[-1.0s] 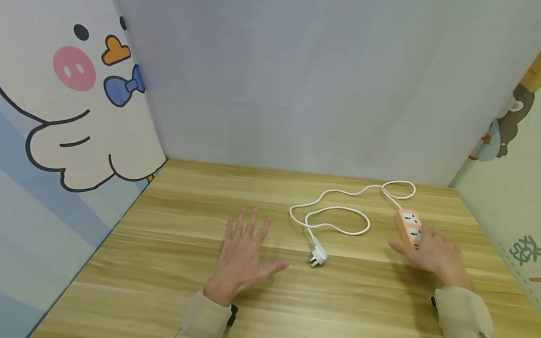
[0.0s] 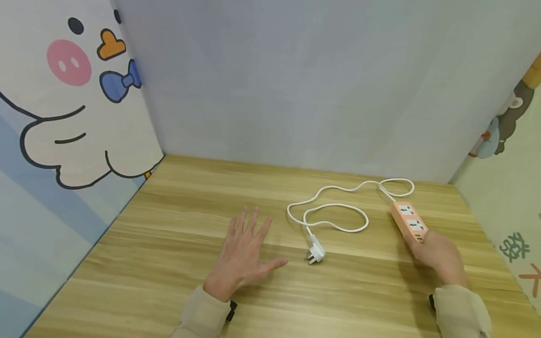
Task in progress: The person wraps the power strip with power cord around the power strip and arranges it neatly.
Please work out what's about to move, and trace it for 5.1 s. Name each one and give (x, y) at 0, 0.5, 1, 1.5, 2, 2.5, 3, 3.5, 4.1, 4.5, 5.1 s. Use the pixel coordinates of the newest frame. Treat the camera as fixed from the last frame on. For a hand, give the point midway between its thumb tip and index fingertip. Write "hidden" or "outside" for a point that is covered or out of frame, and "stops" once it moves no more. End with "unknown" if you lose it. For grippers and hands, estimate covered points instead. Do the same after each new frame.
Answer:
peach power strip with white cord: (411, 223) (412, 199) (404, 185) (378, 194) (371, 198) (381, 186) (392, 185) (374, 202) (358, 251) (346, 272) (334, 261)
left hand: (275, 234) (274, 228) (285, 200) (291, 184) (302, 196) (290, 210) (303, 223) (305, 233) (298, 229) (301, 225) (296, 213)
right hand: (403, 234) (407, 208) (396, 196) (374, 205) (371, 206) (381, 197) (394, 195) (381, 207) (358, 245) (345, 268) (339, 267)

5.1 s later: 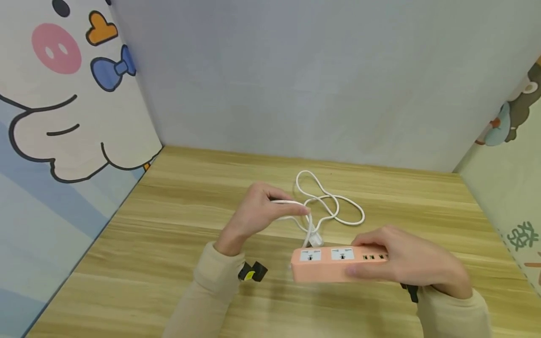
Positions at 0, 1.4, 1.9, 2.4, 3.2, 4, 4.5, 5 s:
peach power strip with white cord: (341, 262) (350, 228) (356, 205) (358, 195) (361, 190) (371, 191) (376, 197) (376, 199)
left hand: (300, 209) (313, 207) (314, 212) (318, 220) (319, 221) (321, 230) (321, 242) (319, 233)
right hand: (345, 264) (350, 236) (350, 214) (355, 202) (358, 200) (367, 200) (372, 202) (374, 205)

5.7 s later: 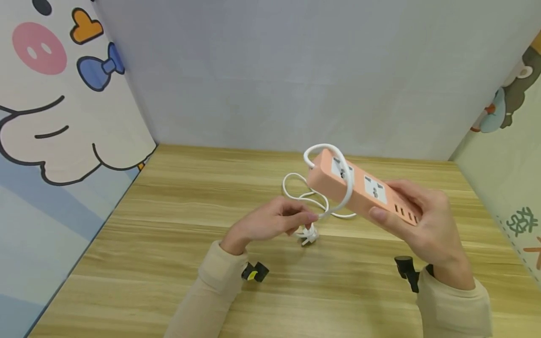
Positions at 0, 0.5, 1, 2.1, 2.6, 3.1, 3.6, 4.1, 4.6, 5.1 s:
peach power strip with white cord: (365, 192) (365, 193) (363, 197) (363, 212) (359, 222) (355, 235) (351, 242) (348, 243) (346, 245) (345, 246)
left hand: (309, 219) (299, 218) (297, 217) (289, 208) (286, 205) (290, 205) stops
right hand: (365, 199) (362, 200) (360, 202) (360, 214) (357, 223) (353, 235) (348, 242) (344, 242) (343, 245) (342, 248)

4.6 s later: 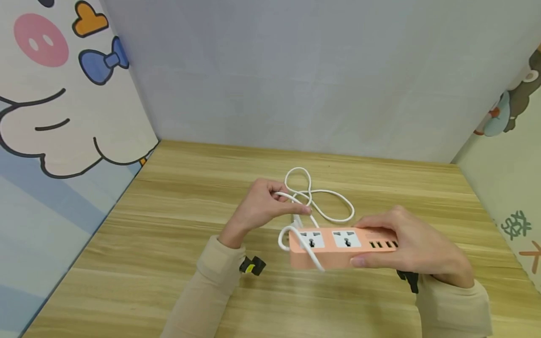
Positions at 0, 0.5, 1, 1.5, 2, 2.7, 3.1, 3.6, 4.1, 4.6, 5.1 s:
peach power strip with white cord: (345, 246) (343, 247) (341, 246) (338, 245) (337, 239) (340, 233) (341, 227) (343, 222) (345, 219) (347, 208) (350, 196)
left hand: (289, 208) (290, 209) (290, 208) (289, 205) (288, 203) (288, 204) (291, 207) (297, 210) (301, 211) (305, 215) (311, 218)
right hand: (341, 246) (341, 249) (338, 248) (337, 248) (337, 244) (341, 239) (343, 235) (345, 230) (346, 228) (344, 216) (348, 205)

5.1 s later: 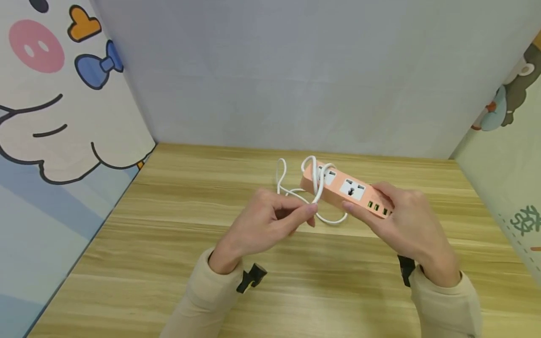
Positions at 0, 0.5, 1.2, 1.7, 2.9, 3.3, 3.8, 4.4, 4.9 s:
peach power strip with white cord: (348, 192) (349, 184) (364, 169) (376, 168) (352, 192) (346, 196) (344, 207) (346, 223) (337, 244)
left hand: (308, 216) (312, 217) (310, 214) (305, 214) (287, 200) (286, 196) (278, 197) (272, 200) (271, 209)
right hand: (347, 202) (346, 194) (361, 179) (371, 177) (349, 200) (344, 205) (342, 210) (343, 222) (337, 243)

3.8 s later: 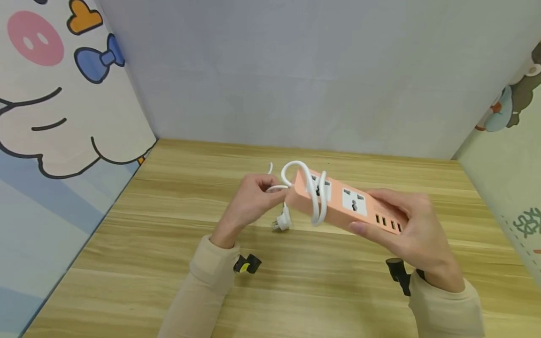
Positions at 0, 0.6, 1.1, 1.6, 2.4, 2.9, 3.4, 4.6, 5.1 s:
peach power strip with white cord: (347, 207) (348, 223) (340, 244) (337, 254) (328, 263) (326, 261) (324, 253) (329, 233) (329, 225)
left hand: (280, 195) (274, 199) (272, 208) (279, 214) (279, 217) (287, 218) (291, 216) (297, 213) (297, 213)
right hand: (345, 210) (346, 222) (340, 244) (335, 252) (326, 262) (326, 262) (326, 256) (332, 241) (334, 233)

